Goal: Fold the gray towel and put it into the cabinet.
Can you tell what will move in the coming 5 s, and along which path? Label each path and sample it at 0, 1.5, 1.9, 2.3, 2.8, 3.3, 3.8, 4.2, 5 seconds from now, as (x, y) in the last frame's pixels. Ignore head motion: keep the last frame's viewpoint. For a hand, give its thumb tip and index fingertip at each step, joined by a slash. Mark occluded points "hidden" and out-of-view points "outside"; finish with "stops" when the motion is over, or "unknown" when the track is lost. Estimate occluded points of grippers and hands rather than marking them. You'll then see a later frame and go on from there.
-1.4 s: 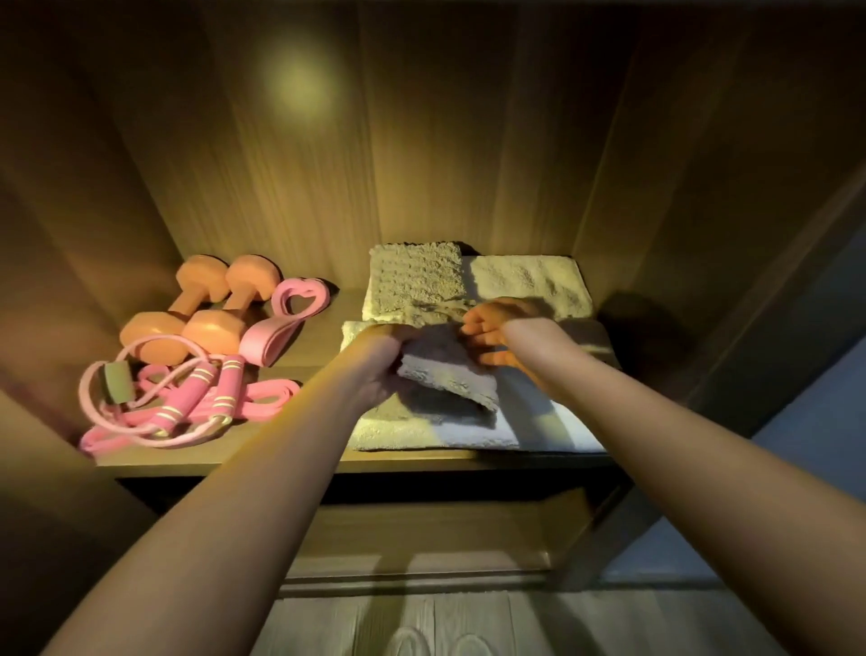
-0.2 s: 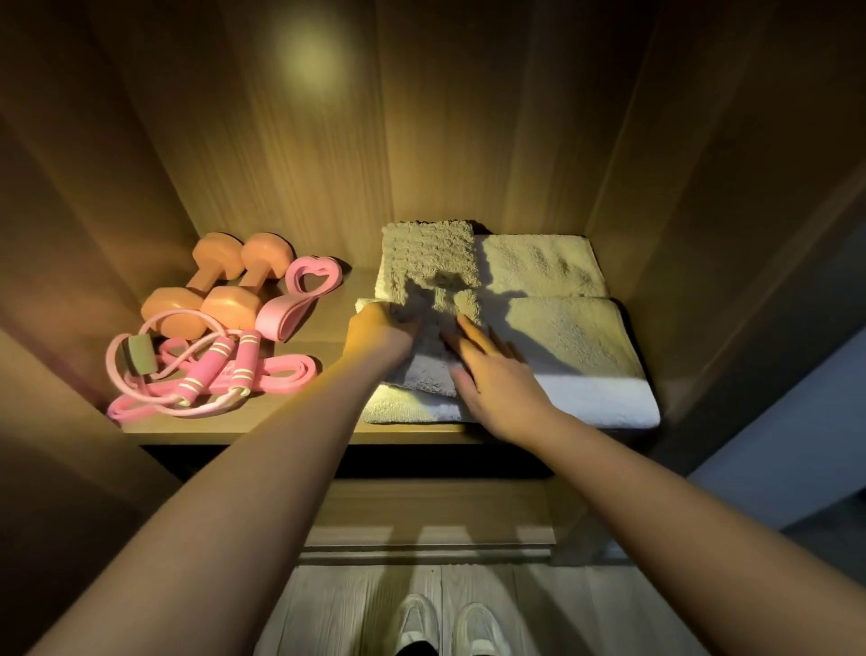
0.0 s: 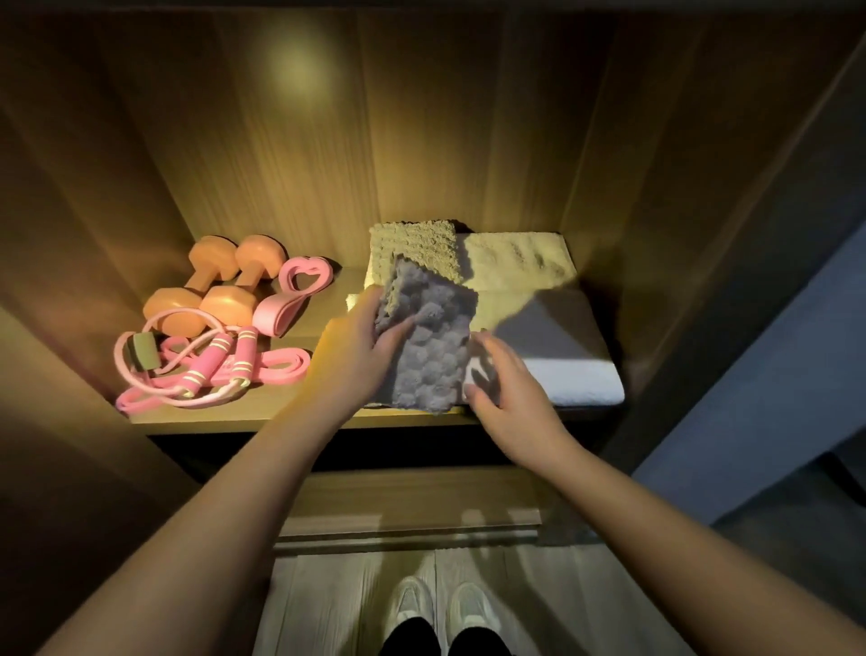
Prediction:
small gray textured towel: (426, 334) outside outside outside outside outside outside outside outside
left hand: (408, 318)/(396, 308) outside outside outside outside outside outside outside outside
right hand: (463, 381)/(468, 329) outside outside outside outside outside outside outside outside

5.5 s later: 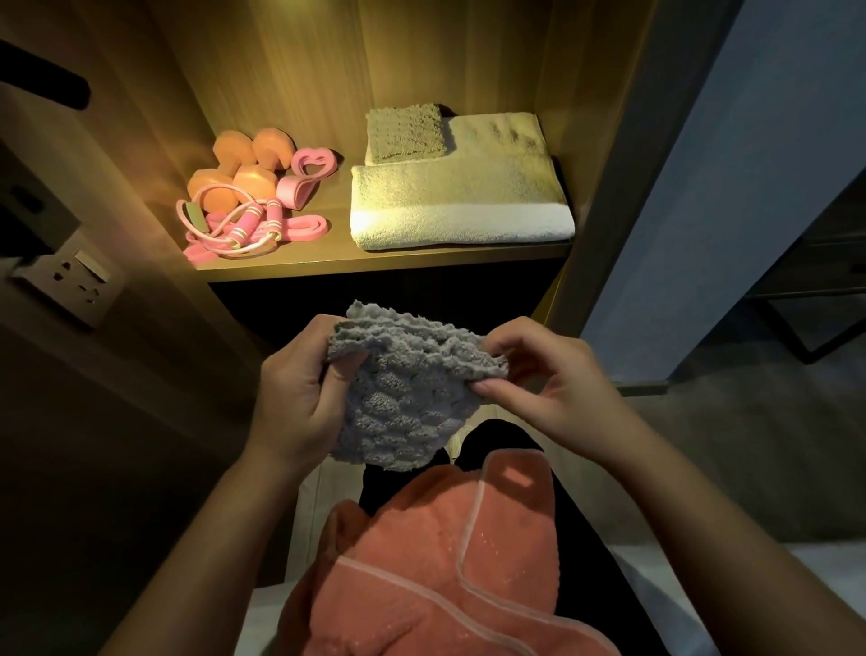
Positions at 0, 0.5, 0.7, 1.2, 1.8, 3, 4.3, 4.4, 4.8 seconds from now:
small gray textured towel: (407, 385) (418, 382) (423, 345) (434, 248) (410, 130) (408, 117) (405, 127) stops
left hand: (354, 333)/(366, 329) (367, 314)/(369, 328) (375, 275)/(381, 285) (391, 219)/(391, 248) (373, 125)/(376, 130) (390, 100)/(383, 73) (398, 150)/(373, 126) (398, 171)/(374, 146) (415, 353)/(398, 322)
right hand: (473, 382)/(479, 353) (467, 368)/(499, 362) (468, 321)/(456, 322) (479, 216)/(471, 240) (441, 126)/(440, 130) (427, 105)/(428, 77) (436, 137)/(443, 110) (436, 161)/(443, 128) (444, 366)/(443, 318)

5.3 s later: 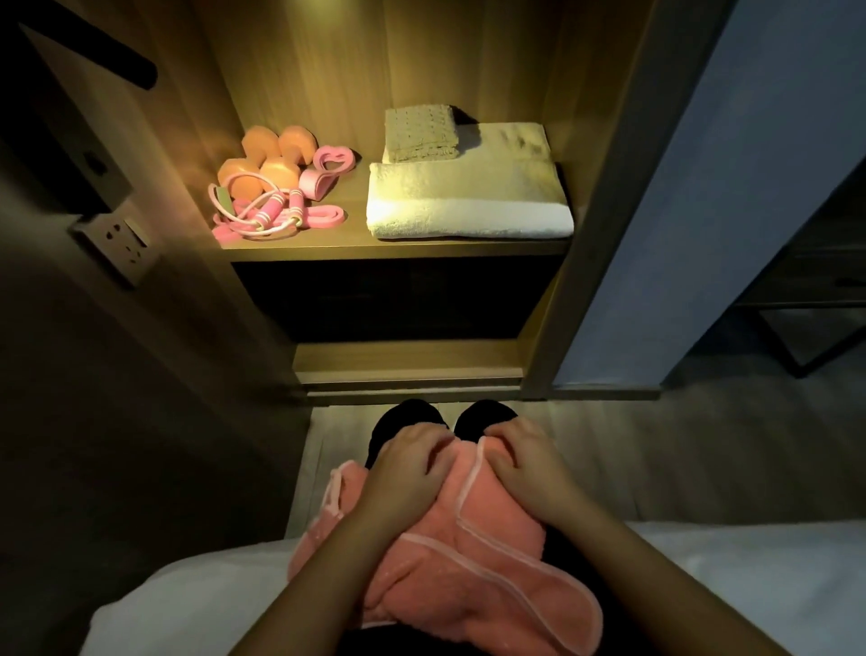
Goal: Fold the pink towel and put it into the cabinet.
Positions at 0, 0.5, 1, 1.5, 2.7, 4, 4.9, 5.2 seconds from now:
pink towel with white trim: (447, 548) (455, 536) (453, 450) (457, 326) (461, 180) outside (464, 415) (461, 496)
left hand: (451, 445)/(458, 430) (489, 452)/(475, 460) (453, 339)/(467, 345) (416, 125)/(437, 142) outside outside (265, 194)/(286, 206) (340, 366)/(348, 372)
right hand: (489, 447)/(483, 427) (495, 415)/(496, 409) (499, 357)/(494, 357) (494, 206)/(498, 234) outside outside (673, 172)/(640, 199) (579, 360)/(568, 371)

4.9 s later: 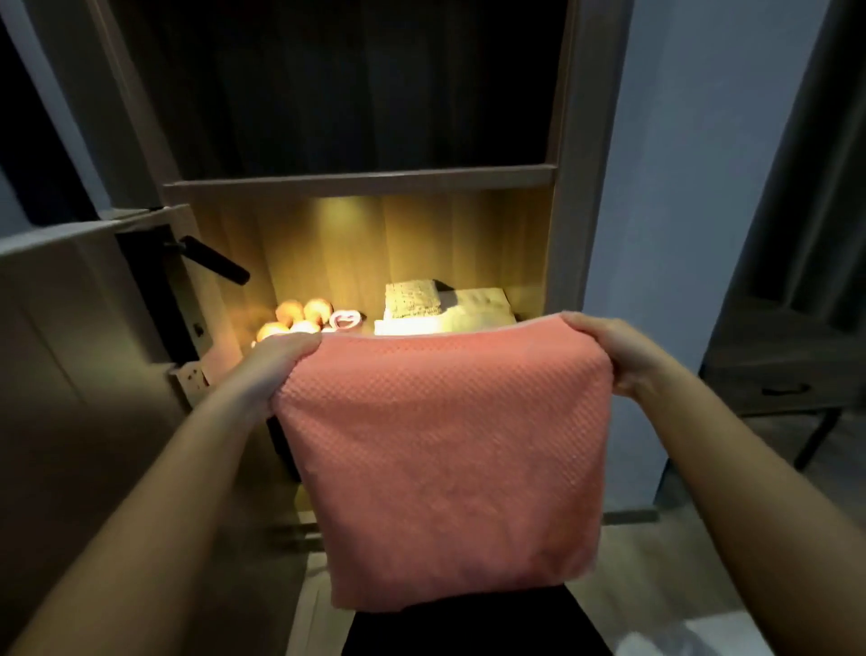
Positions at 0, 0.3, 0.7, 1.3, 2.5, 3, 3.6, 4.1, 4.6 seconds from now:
pink towel with white trim: (449, 463) (458, 573) (471, 616) (465, 623) (463, 620) (465, 638) (464, 602) (456, 552) (447, 379)
left hand: (325, 340)/(335, 346) (355, 470)/(361, 476) (372, 526)/(363, 528) (374, 552)/(378, 562) (365, 518)/(371, 533) (366, 550)/(368, 562) (355, 503)/(358, 510) (347, 453)/(357, 440) (334, 304)/(342, 312)
right hand: (559, 317)/(547, 332) (543, 453)/(537, 464) (527, 515)/(529, 525) (537, 538)/(540, 562) (535, 485)/(526, 500) (525, 515)/(522, 526) (526, 482)/(535, 483) (540, 426)/(535, 433) (540, 304)/(542, 314)

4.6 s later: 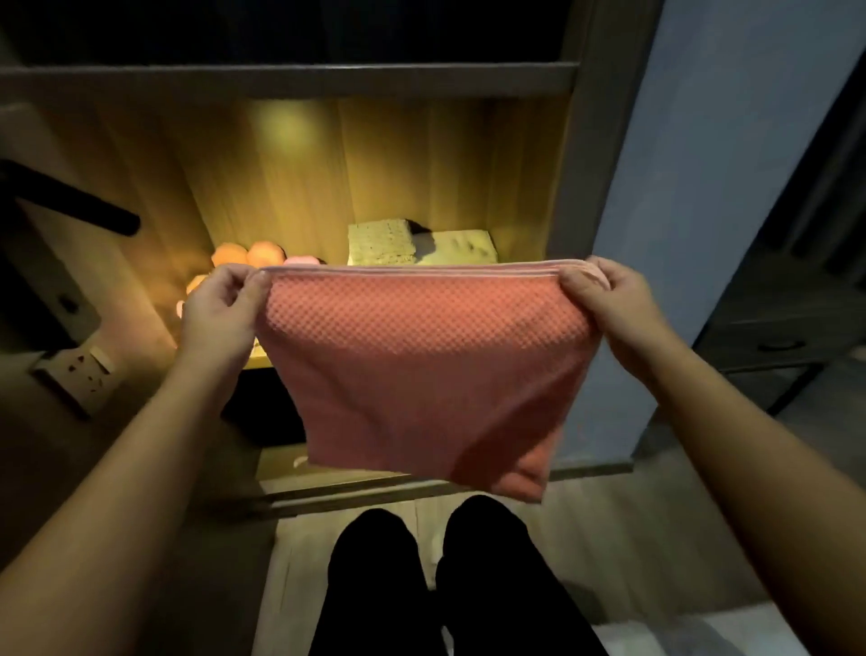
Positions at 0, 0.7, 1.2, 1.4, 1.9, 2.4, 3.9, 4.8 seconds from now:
pink towel with white trim: (428, 375) (404, 398) (401, 403) (398, 409) (409, 373) (410, 385) (443, 596) (445, 584)
left hand: (262, 268)/(274, 281) (270, 289)/(277, 296) (271, 308)/(280, 310) (271, 316)/(279, 317) (256, 273)/(258, 282) (270, 331)/(291, 345) (322, 542)/(326, 565) (321, 531)/(327, 548)
right hand: (557, 270)/(558, 283) (528, 323)/(524, 306) (533, 336)/(539, 336) (530, 348)/(517, 336) (538, 266)/(533, 281) (535, 318)/(525, 333) (539, 520)/(536, 535) (537, 512)/(533, 520)

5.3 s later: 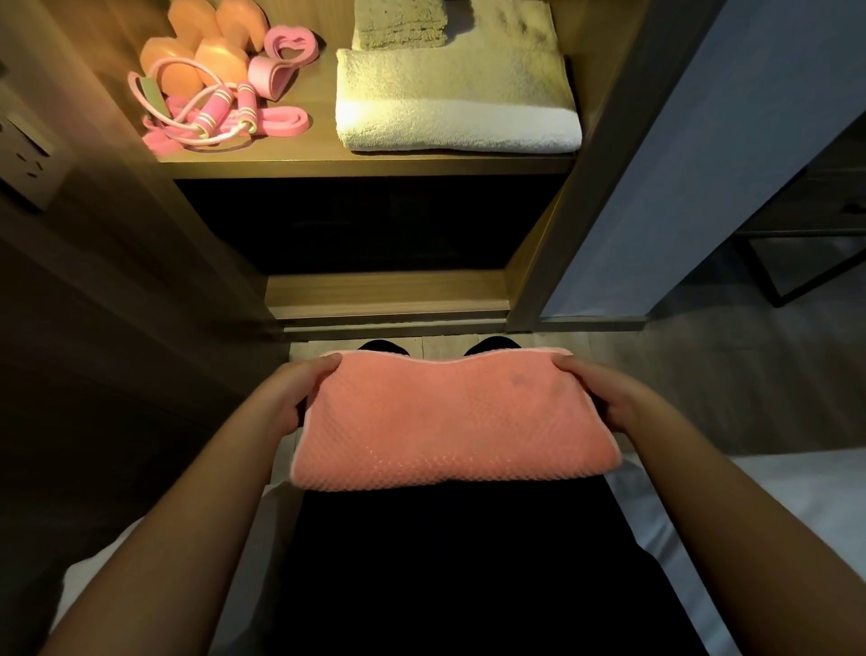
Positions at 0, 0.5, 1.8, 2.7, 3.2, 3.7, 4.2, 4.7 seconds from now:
pink towel with white trim: (453, 419) (455, 420) (454, 381) (451, 386) (451, 372) (453, 411) (454, 407) (451, 400)
left hand: (343, 361)/(344, 375) (342, 353)/(338, 397) (318, 319)/(323, 336) (321, 364)/(320, 389) (312, 358)/(318, 385) (310, 409)/(316, 438) (314, 357)/(323, 377) (324, 350)/(327, 357)
right hand: (548, 360)/(549, 379) (549, 355)/(545, 367) (571, 310)/(557, 321) (569, 355)/(570, 372) (587, 346)/(579, 371) (584, 383)/(575, 407) (570, 341)/(562, 364) (564, 340)/(552, 353)

